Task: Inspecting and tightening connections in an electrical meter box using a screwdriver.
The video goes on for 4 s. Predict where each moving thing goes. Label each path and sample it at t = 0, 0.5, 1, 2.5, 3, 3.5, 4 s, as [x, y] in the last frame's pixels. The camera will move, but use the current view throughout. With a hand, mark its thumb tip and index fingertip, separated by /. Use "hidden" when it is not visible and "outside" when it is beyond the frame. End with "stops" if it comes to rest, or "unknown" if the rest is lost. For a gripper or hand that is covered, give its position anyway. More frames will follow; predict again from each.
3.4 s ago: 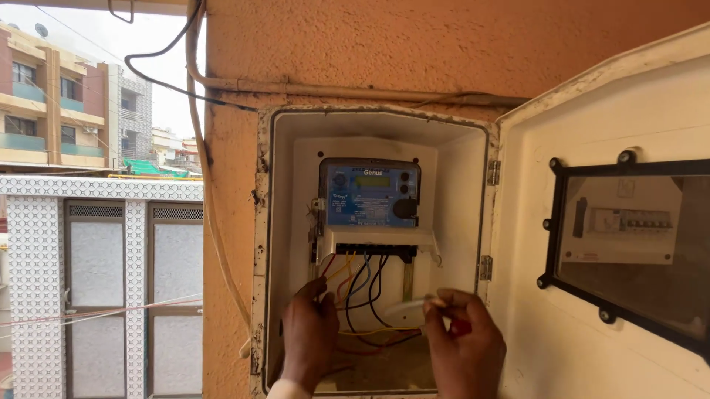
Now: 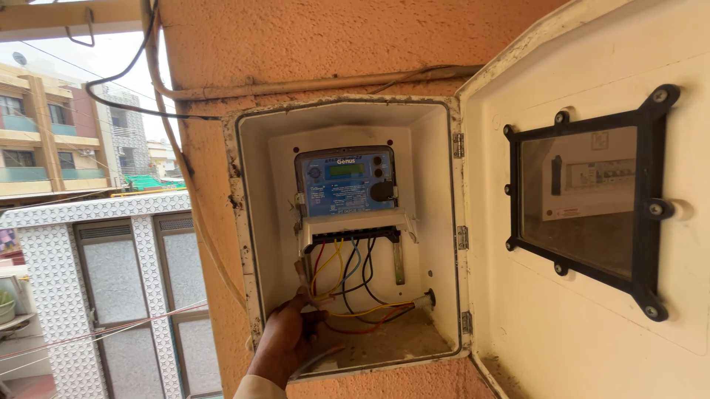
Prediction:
red screwdriver: hidden hidden [412, 333] [373, 333] [341, 315] [330, 311] [286, 299]
red wire with taped end: [306, 290] [282, 292] stops

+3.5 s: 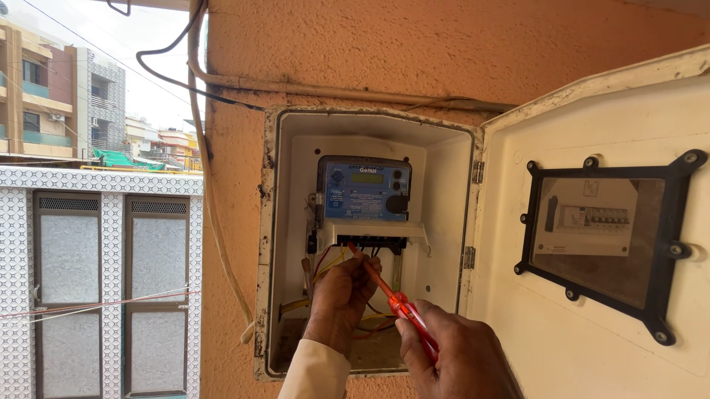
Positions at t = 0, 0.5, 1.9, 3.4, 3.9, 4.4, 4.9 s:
red screwdriver: [396, 300] [392, 279] [392, 294] [394, 304] [401, 297] [413, 308] [408, 303]
left hand: [355, 253]/[365, 257] [357, 247]/[367, 249] [358, 252]/[372, 258] [361, 261]/[372, 267] [363, 263]/[377, 266] [370, 262]/[379, 269] [370, 258]/[375, 266]
right hand: [403, 324]/[411, 301] [476, 275]/[448, 313] [393, 308]/[414, 298] [405, 341]/[410, 325] [416, 338]/[419, 323] [416, 324]/[432, 313] [416, 315]/[428, 310]

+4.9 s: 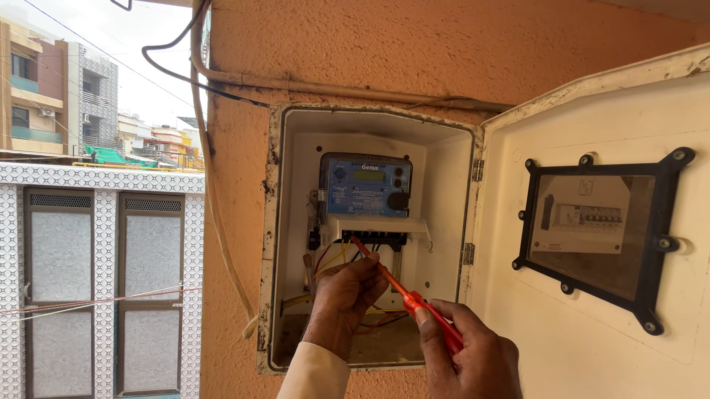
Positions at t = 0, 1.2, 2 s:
red screwdriver: [410, 299] [406, 284] [379, 294]
right hand: [419, 311]/[430, 306] [456, 301]/[437, 302] [407, 295]/[411, 295]

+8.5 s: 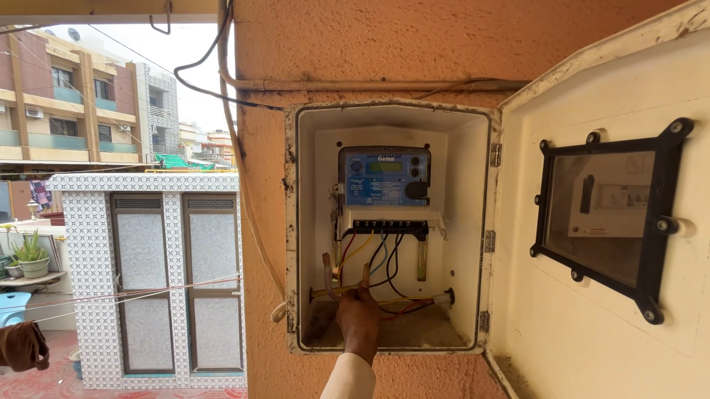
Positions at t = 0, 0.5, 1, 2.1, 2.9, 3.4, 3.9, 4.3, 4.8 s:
red screwdriver: hidden hidden [432, 329] [412, 305] [412, 304] [389, 256] [376, 251] [408, 262] [414, 271]
blue wire with taped end: [364, 284] [350, 265] stops
left hand: [362, 285]/[365, 295] [327, 314]/[327, 313] [389, 272]/[401, 280] [385, 250]/[389, 257] [388, 248]/[390, 256] [378, 227]/[381, 233] [375, 228]/[385, 232] [380, 234]/[395, 233] [384, 239]/[396, 240]

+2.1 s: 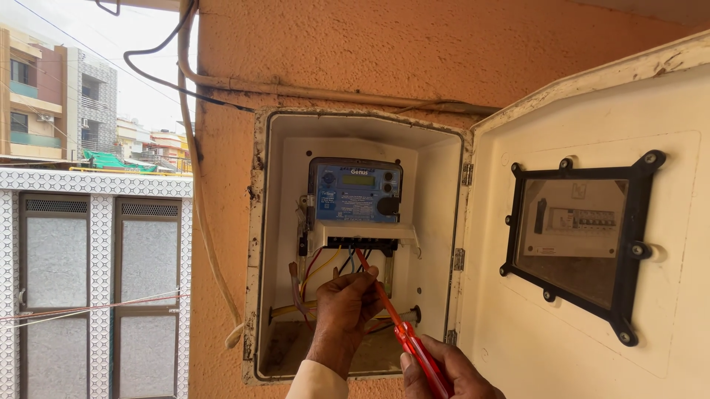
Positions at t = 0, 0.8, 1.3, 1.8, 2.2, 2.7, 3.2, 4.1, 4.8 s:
red screwdriver: [402, 329] [403, 329] [393, 281] [383, 277] [407, 287] [409, 296] [419, 302] [411, 298] [394, 284]
left hand: [372, 270]/[375, 278] [374, 269]/[376, 277] [365, 247]/[367, 253] [362, 247]/[372, 252] [367, 254]/[383, 254] [372, 260]/[385, 261] [375, 260]/[396, 260] [376, 254]/[387, 261] [374, 246]/[384, 252]
right hand: [408, 351]/[422, 334] [407, 350]/[423, 332] [391, 296]/[414, 285] [400, 288]/[407, 322] [422, 291]/[447, 290] [434, 302]/[462, 276] [437, 314]/[456, 311] [426, 320]/[434, 310] [397, 305]/[428, 278]

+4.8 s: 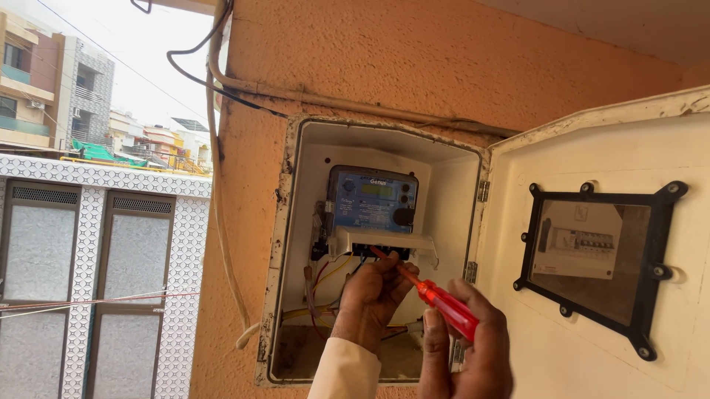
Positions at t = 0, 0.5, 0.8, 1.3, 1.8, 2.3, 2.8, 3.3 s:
red screwdriver: [425, 289] [416, 303] [423, 297] [388, 299] [405, 305] [417, 310] [413, 299] [421, 305]
left hand: [389, 252]/[398, 259] [384, 261]/[395, 268] [384, 260]/[395, 268] [374, 267]/[388, 275] [373, 266]/[383, 272] [379, 266]/[386, 273] [385, 259]/[387, 269] [390, 265]/[397, 274]
right hand: [430, 309]/[456, 285] [476, 324]/[456, 325] [469, 300]/[458, 346] [394, 333]/[414, 364] [440, 325]/[421, 362] [500, 331]/[464, 357] [416, 318]/[431, 351] [432, 337]/[428, 319]

